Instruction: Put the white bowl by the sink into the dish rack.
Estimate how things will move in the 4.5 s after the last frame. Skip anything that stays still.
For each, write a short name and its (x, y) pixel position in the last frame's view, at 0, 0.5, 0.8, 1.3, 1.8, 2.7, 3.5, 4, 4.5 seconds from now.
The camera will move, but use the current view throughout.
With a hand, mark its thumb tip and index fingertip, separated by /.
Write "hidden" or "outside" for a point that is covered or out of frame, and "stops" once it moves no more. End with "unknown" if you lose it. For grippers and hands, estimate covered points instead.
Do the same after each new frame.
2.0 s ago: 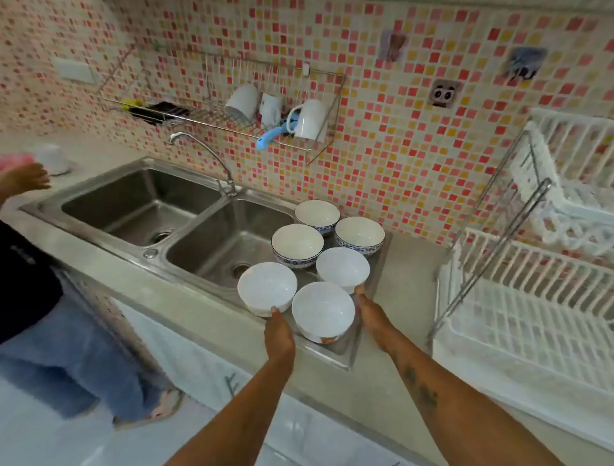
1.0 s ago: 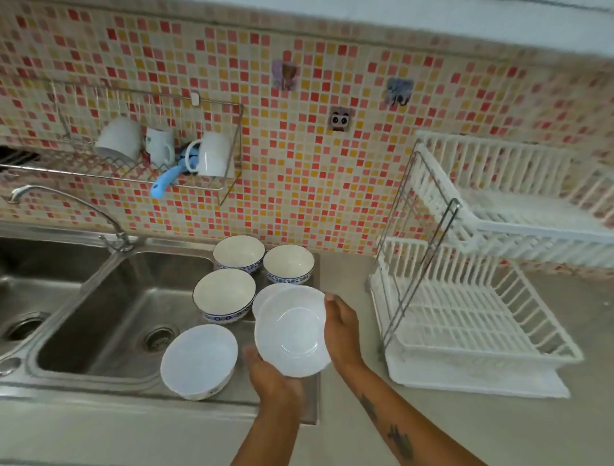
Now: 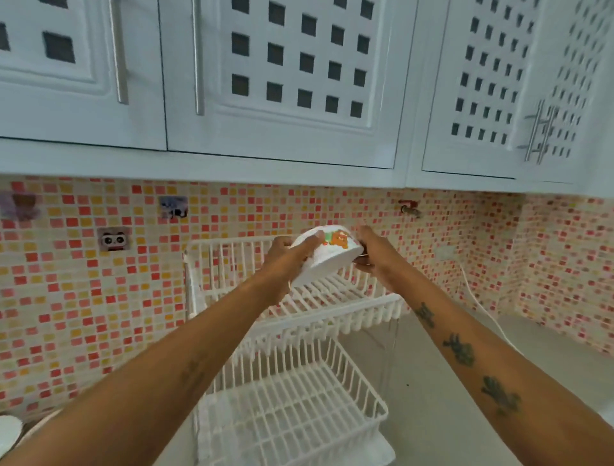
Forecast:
white bowl with cartoon print: (326, 253) (343, 280) (345, 284) (347, 284) (324, 293) stops
white bowl with cartoon print: outside outside outside outside outside outside outside outside (330, 225)
left hand: (327, 227)/(310, 244) (353, 286)/(329, 266) (348, 302)/(332, 275) (346, 304)/(332, 270) (195, 240)/(196, 244) outside outside unknown
right hand: (358, 226)/(345, 246) (353, 263)/(354, 267) (358, 271)/(356, 275) (363, 270)/(360, 281) (285, 231)/(276, 226) outside outside (45, 294)/(34, 289) (371, 181)/(340, 202)

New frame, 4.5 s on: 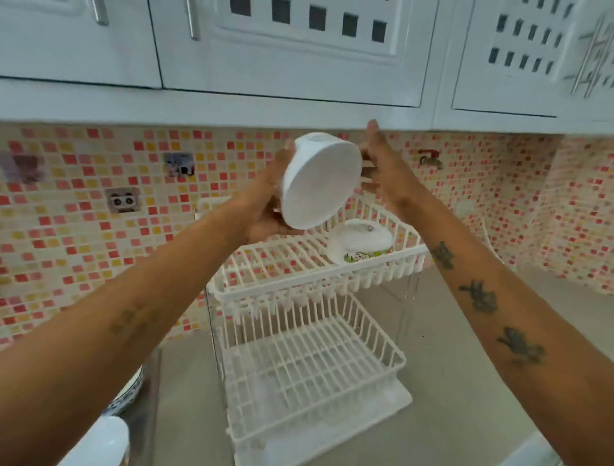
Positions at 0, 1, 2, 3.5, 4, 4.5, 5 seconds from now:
white bowl with cartoon print: (319, 181) (345, 241) (322, 255) stops
white bowl with cartoon print: (101, 444) (101, 444) (101, 444) (44, 462) (40, 211) (301, 172) (343, 219)
left hand: (296, 156)/(311, 179) (370, 255)/(334, 231) outside outside unknown
right hand: (369, 124)/(333, 154) (352, 224)/(360, 228) outside/(3, 226) (65, 402)/(67, 410) (76, 185)/(101, 173) (374, 151)/(345, 158) (361, 190)/(352, 213)

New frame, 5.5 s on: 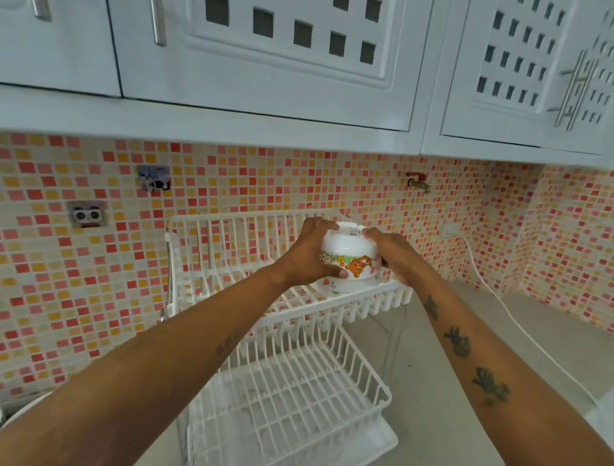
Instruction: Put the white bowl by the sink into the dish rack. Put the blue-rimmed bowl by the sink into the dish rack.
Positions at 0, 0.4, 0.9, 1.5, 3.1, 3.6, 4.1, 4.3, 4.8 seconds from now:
blue-rimmed patterned bowl: outside outside outside outside outside outside (225, 234) (247, 250) (260, 283)
left hand: (344, 273)/(336, 227) (339, 274)/(332, 234) (283, 201)/(285, 198) outside outside outside/(48, 214) (197, 202)/(222, 220) (250, 249)/(230, 239) (263, 305)/(242, 259)
right hand: (363, 229)/(360, 244) (361, 232)/(362, 248) (341, 201)/(331, 210) outside outside (97, 198)/(98, 190) (306, 192)/(276, 221) (301, 205)/(278, 249) (267, 255)/(263, 261)

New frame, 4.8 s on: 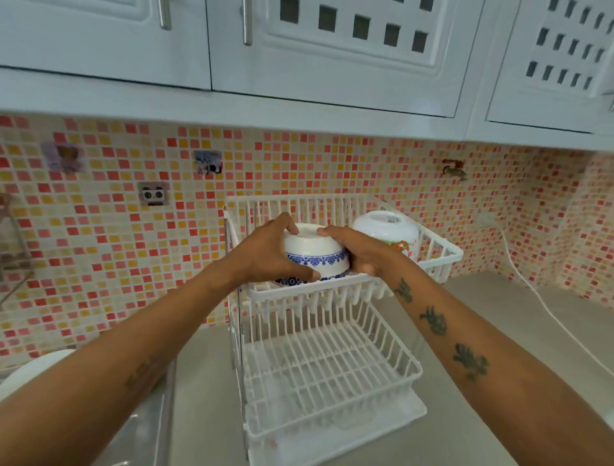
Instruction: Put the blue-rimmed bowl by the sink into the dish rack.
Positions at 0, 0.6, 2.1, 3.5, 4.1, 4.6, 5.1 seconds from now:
blue-rimmed patterned bowl: (313, 255) (311, 267) (305, 278) stops
blue-rimmed floral bowl: (34, 372) (34, 372) (34, 372) (80, 334) (63, 214) (282, 182) (301, 224)
left hand: (317, 273)/(297, 234) (305, 279)/(295, 244) outside/(11, 418) (92, 362)/(94, 354) unknown
right hand: (316, 232)/(311, 237) (308, 246)/(314, 250) (113, 346)/(127, 357) (148, 343)/(151, 321) (198, 230)/(177, 176) (345, 141)/(316, 174) (312, 189)/(314, 207)

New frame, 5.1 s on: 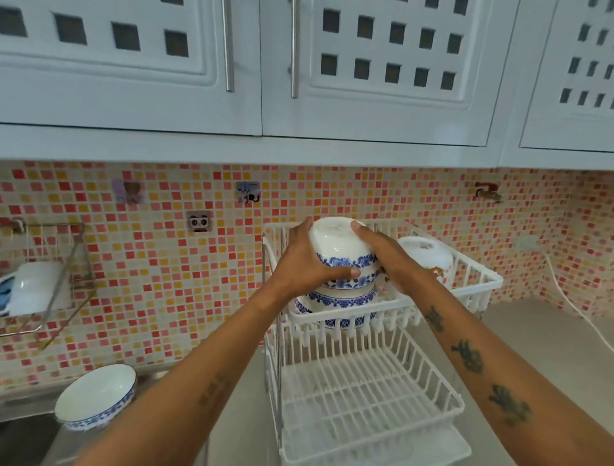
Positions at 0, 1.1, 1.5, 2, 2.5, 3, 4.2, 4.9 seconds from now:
blue-rimmed floral bowl: (342, 253) (344, 278) (343, 280) stops
blue-rimmed floral bowl: (96, 396) (96, 396) (96, 396) (96, 396) (96, 396) (92, 394) (130, 278) (331, 227)
left hand: (356, 272)/(316, 220) (357, 300)/(320, 250) (349, 248)/(309, 229) (189, 250)/(194, 260) (2, 396)/(27, 411) (56, 402)/(58, 413) (84, 269)/(127, 255) (333, 225)/(312, 209)
right hand: (349, 219)/(349, 234) (347, 258)/(343, 265) (346, 251)/(356, 249) (186, 222)/(191, 210) (102, 357)/(112, 357) (110, 383)/(128, 385) (187, 284)/(173, 239) (377, 192)/(348, 206)

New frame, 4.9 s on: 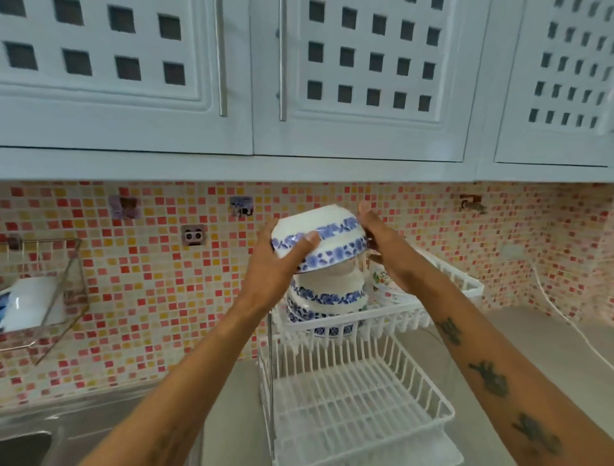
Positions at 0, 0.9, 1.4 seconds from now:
blue-rimmed floral bowl: (319, 238) (334, 266) (337, 274)
left hand: (319, 236)/(301, 222) (351, 280)/(317, 250) (354, 290)/(310, 253)
right hand: (360, 205)/(334, 219) (351, 252)/(342, 253) (349, 259)/(343, 267)

